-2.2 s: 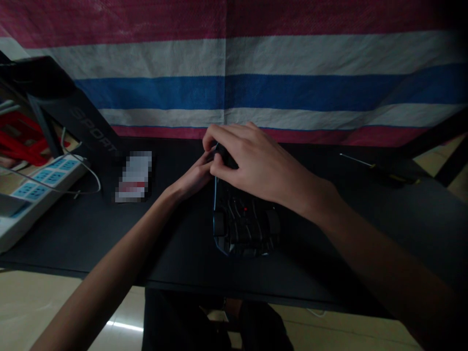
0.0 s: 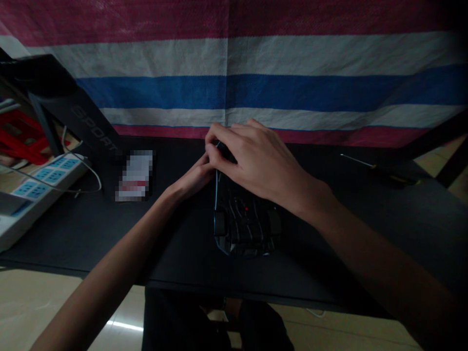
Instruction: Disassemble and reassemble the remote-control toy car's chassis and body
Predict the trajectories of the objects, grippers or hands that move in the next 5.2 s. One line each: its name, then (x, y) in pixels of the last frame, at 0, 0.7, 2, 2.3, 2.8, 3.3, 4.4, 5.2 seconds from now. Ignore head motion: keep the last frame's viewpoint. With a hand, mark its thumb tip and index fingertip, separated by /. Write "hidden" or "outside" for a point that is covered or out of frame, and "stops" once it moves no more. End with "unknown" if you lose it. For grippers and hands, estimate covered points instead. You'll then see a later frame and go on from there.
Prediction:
black toy car chassis with wheels: (246, 210) (246, 210) (246, 210) (246, 210) (246, 210) (246, 210) (246, 199) (253, 198)
black-handled precision screwdriver: (224, 151) (224, 152) (221, 154) (228, 149) (225, 146) (248, 164) (293, 205) (293, 205)
left hand: (222, 161)/(228, 149) (225, 165)/(229, 150) (226, 162)/(231, 150) (225, 163)/(228, 148) (225, 165)/(227, 156) (226, 163)/(226, 146) (219, 172)/(226, 158) (223, 174)/(226, 153)
right hand: (211, 149)/(208, 150) (221, 157)/(201, 157) (204, 147)/(200, 155) (220, 153)/(209, 147) (229, 160)/(198, 155) (253, 131)/(252, 120) (230, 151)/(241, 137) (213, 150)/(230, 131)

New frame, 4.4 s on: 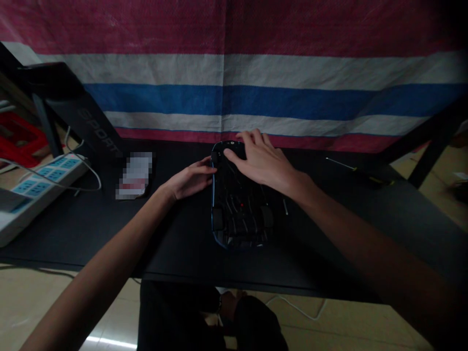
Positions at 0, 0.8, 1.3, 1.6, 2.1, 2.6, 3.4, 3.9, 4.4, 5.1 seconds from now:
black toy car chassis with wheels: (241, 197) (247, 196) (245, 204) (264, 175) hidden hidden (281, 194) stops
blue toy car body shell: (214, 195) (218, 197) (221, 197) (238, 194) (234, 190) stops
right hand: (226, 153)/(235, 141) (210, 152)/(226, 136) (219, 177)/(221, 150) (252, 152)/(249, 159) unknown

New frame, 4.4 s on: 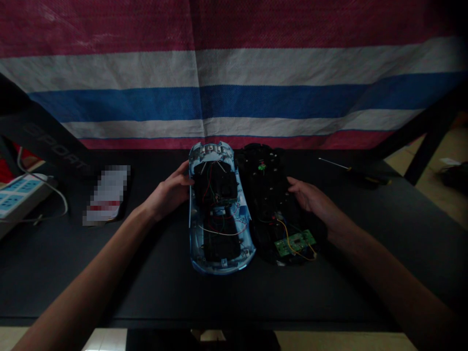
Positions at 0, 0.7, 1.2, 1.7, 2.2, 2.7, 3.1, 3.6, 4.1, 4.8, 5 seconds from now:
right hand: (283, 189)/(273, 182) (282, 190)/(276, 185) (282, 189)/(273, 181) (282, 189)/(277, 183) (283, 189)/(277, 184) (284, 190)/(278, 186) (283, 191)/(278, 186) (284, 191)/(277, 184) (283, 191)/(278, 185) (283, 192)/(280, 189) (283, 192)/(280, 188)

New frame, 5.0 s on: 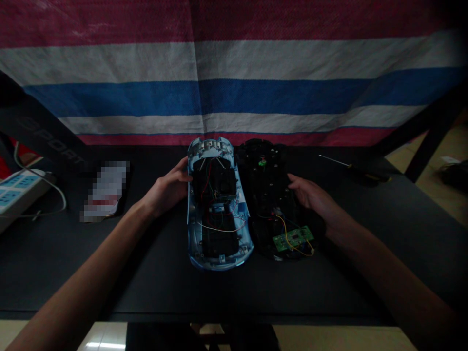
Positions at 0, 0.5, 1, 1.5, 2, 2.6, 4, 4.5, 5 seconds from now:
black toy car chassis with wheels: (273, 199) (273, 199) (273, 199) (273, 199) (273, 199) (275, 198) (298, 193) (256, 202) (222, 209)
blue toy car body shell: (216, 204) (216, 203) (217, 203) (217, 203) (217, 204) (219, 207) (222, 206) (205, 212) (202, 208)
right hand: (282, 189)/(279, 185) (282, 188)/(280, 184) (282, 189)/(280, 185) (282, 189)/(279, 184) (282, 189)/(279, 184) (283, 187)/(275, 180) (330, 146)/(272, 168) unknown

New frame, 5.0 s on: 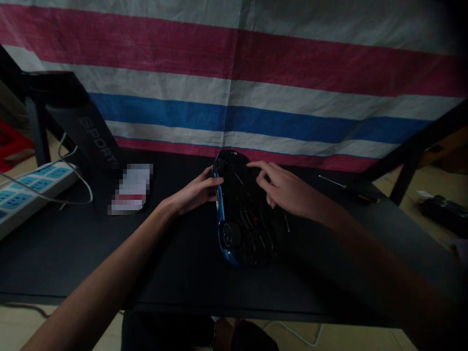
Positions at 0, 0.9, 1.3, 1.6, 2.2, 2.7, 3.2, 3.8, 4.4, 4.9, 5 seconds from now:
blue toy car body shell: (222, 210) (213, 205) stops
black-handled precision screwdriver: (286, 220) (286, 220) (286, 220) (286, 220) (286, 220) (286, 220) (281, 204) (279, 183) (286, 177) (288, 174) (288, 172)
right hand: (253, 180)/(244, 170) (267, 190)/(261, 186) (266, 208)/(263, 210) (265, 203)/(263, 205) (260, 193)/(257, 195) (260, 194)/(257, 192) (276, 188)/(275, 185) (286, 180)/(292, 171) (299, 176)/(309, 166) (285, 176)/(285, 166) (277, 169)/(273, 166)

